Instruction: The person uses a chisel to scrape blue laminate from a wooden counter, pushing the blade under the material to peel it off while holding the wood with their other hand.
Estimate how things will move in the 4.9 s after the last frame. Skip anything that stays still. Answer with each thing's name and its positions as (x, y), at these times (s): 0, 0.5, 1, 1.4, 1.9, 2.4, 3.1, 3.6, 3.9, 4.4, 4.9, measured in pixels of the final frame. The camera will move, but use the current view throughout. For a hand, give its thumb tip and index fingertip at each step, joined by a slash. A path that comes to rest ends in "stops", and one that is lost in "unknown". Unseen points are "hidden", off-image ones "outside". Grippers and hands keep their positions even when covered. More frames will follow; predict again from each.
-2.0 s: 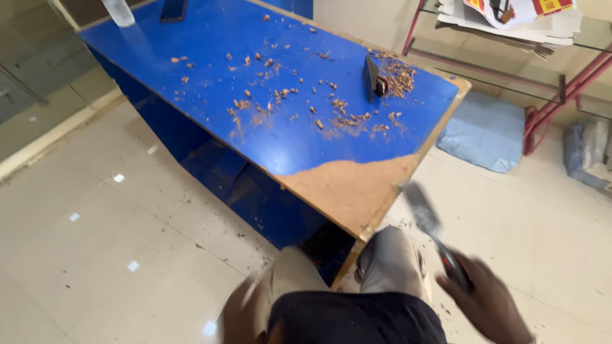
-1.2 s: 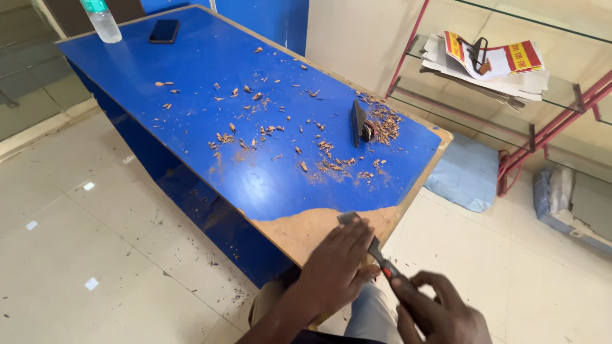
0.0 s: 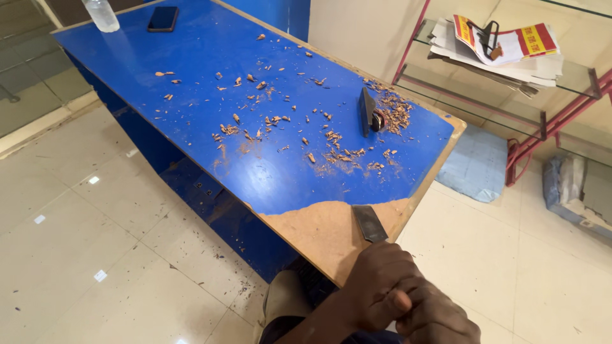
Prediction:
wide chisel with black and red handle: (384, 250) (378, 237) (380, 271) (386, 287) (411, 265) (396, 253) (390, 259) (386, 277) (374, 258) (377, 262) (376, 268)
left hand: (415, 303)/(411, 291) (413, 306)/(407, 298) (414, 300)/(403, 297) (415, 321)/(405, 314) (440, 299)/(437, 278) (456, 273)/(443, 262) (454, 271)/(446, 259) (425, 292)/(410, 284) (414, 292)/(399, 284) (417, 290)/(403, 282) (416, 304)/(402, 294)
right hand: (399, 334)/(417, 335) (411, 303)/(416, 292) (397, 327)/(415, 339) (387, 337)/outside (432, 303)/(448, 287) (402, 279)/(413, 243) (382, 267)/(395, 203) (377, 322)/(381, 305) (381, 292)/(383, 281) (385, 279)/(386, 271) (378, 299)/(383, 297)

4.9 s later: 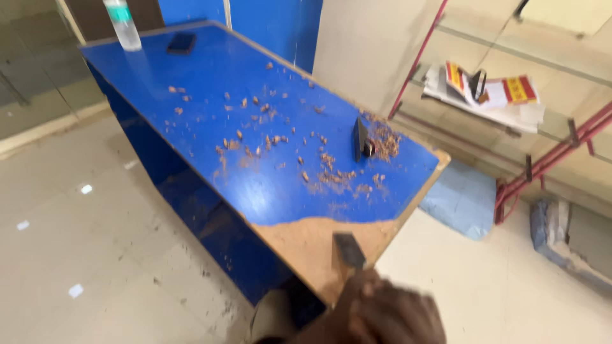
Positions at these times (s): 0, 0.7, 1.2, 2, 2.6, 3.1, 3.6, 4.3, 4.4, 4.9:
wide chisel with black and red handle: (362, 275) (362, 251) (362, 253) (358, 264) (374, 285) (374, 274) (360, 257) (364, 274) (364, 264) (338, 275)
left hand: (399, 313)/(386, 303) (404, 302)/(391, 291) (401, 294)/(386, 294) (382, 275)/(379, 281) (402, 320)/(389, 315) (409, 304)/(395, 297) (404, 302)/(392, 297) (404, 304)/(392, 298) (400, 301)/(390, 296) (372, 315)/(363, 310)
right hand: (361, 300)/(366, 297) (358, 285)/(366, 278) (360, 295)/(365, 284) (350, 299)/(358, 280) outside (377, 299)/(378, 292) (380, 282)/(384, 277) (375, 261)/(386, 258) (370, 276)/(377, 266) (339, 292)/(346, 286)

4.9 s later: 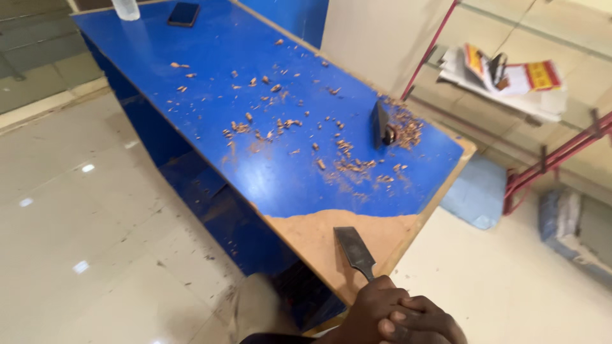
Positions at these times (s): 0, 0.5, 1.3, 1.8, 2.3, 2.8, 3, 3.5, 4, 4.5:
wide chisel with black and red handle: (371, 277) (338, 245) (321, 288) (319, 262) (325, 260) (316, 270) (323, 278) (317, 273) (317, 262) (317, 255)
left hand: (404, 321)/(394, 315) (391, 317)/(382, 308) (363, 330)/(349, 316) (365, 313)/(350, 300) (375, 323)/(362, 311) (363, 308)/(353, 298) (369, 313)/(358, 303) (364, 308)/(355, 300) (372, 312)/(361, 303) (376, 312)/(363, 301)
right hand: (377, 299)/(384, 292) (352, 292)/(361, 287) (320, 336)/(331, 309) (317, 318)/(333, 293) (346, 330)/(351, 307) (317, 319)/(329, 294) (318, 319)/(333, 294) (318, 321)/(336, 298) (322, 316)/(347, 291) (328, 327)/(355, 317)

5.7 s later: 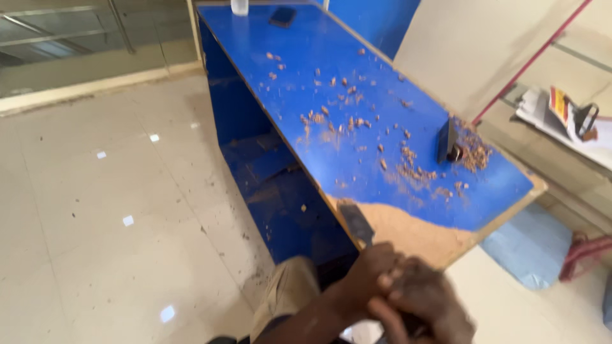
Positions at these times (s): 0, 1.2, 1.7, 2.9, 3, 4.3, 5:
wide chisel with black and red handle: (370, 247) (368, 246) (363, 223) (359, 224) (359, 213) (370, 225) (406, 181)
left hand: (411, 301)/(411, 281) (407, 289)/(393, 272) (397, 252)/(389, 244) (392, 266)/(391, 258) (393, 265)/(390, 256) (395, 265)/(396, 258) (421, 212)/(446, 169)
right hand: (368, 295)/(400, 285) (368, 275)/(391, 276) (358, 261)/(382, 253) (364, 264)/(375, 246) (372, 265)/(383, 248) (368, 267)/(379, 254) (424, 212)/(443, 193)

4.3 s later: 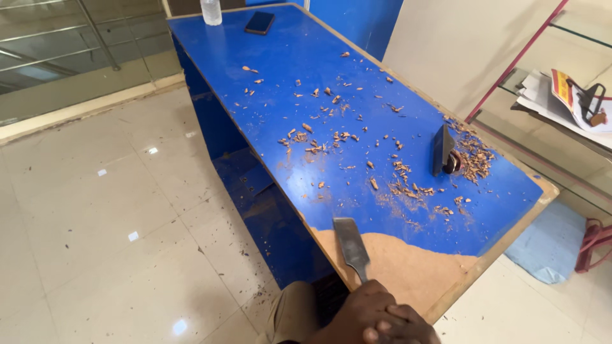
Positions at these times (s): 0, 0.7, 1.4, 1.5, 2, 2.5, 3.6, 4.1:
wide chisel with black and red handle: (364, 278) (403, 219) (414, 210) (413, 209) (416, 215) (416, 213) (415, 215) (420, 221)
left hand: (396, 327)/(397, 317) (421, 259)/(446, 209) (345, 152)/(336, 143) (344, 153)/(334, 143) (305, 132)/(312, 124) (308, 135)/(316, 130) (309, 138)/(311, 139) (293, 134)/(302, 130)
right hand: (364, 333)/(375, 317) (425, 256)/(446, 232) (437, 250)/(454, 237) (436, 248)/(453, 233) (439, 252)/(457, 238) (438, 250)/(455, 237) (439, 252)/(456, 241) (446, 259)/(465, 252)

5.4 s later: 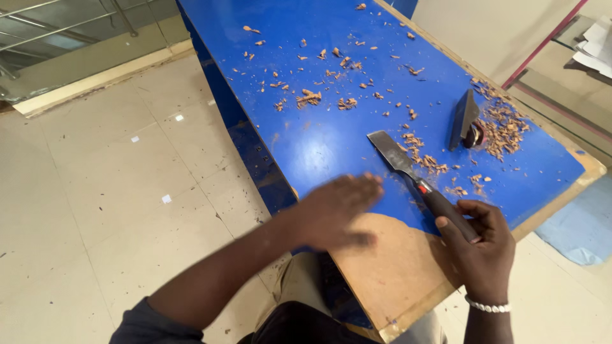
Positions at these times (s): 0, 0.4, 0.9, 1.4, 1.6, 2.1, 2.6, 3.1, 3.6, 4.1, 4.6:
wide chisel with black and red handle: (418, 182) (414, 182) (413, 184) (399, 181) (417, 180) (415, 185) (412, 183) (408, 180) (412, 186) (413, 182) (414, 180)
left hand: (373, 242)/(377, 188) (350, 164)/(331, 125) (345, 156)/(325, 125) (349, 155)/(330, 122) (366, 158)/(346, 121) (360, 138)/(337, 81) (354, 156)/(336, 115) (348, 153)/(329, 112) (381, 181)/(368, 133) (390, 228)/(382, 171) (409, 331)/(399, 246)
right hand: (441, 221)/(461, 206) (437, 219)/(454, 207) (437, 222)/(453, 210) (425, 217)/(439, 204) (441, 215)/(457, 208) (441, 221)/(456, 215) (437, 219)/(454, 208) (431, 217)/(448, 205) (432, 223)/(450, 209) (431, 224)/(451, 207) (432, 221)/(451, 204)

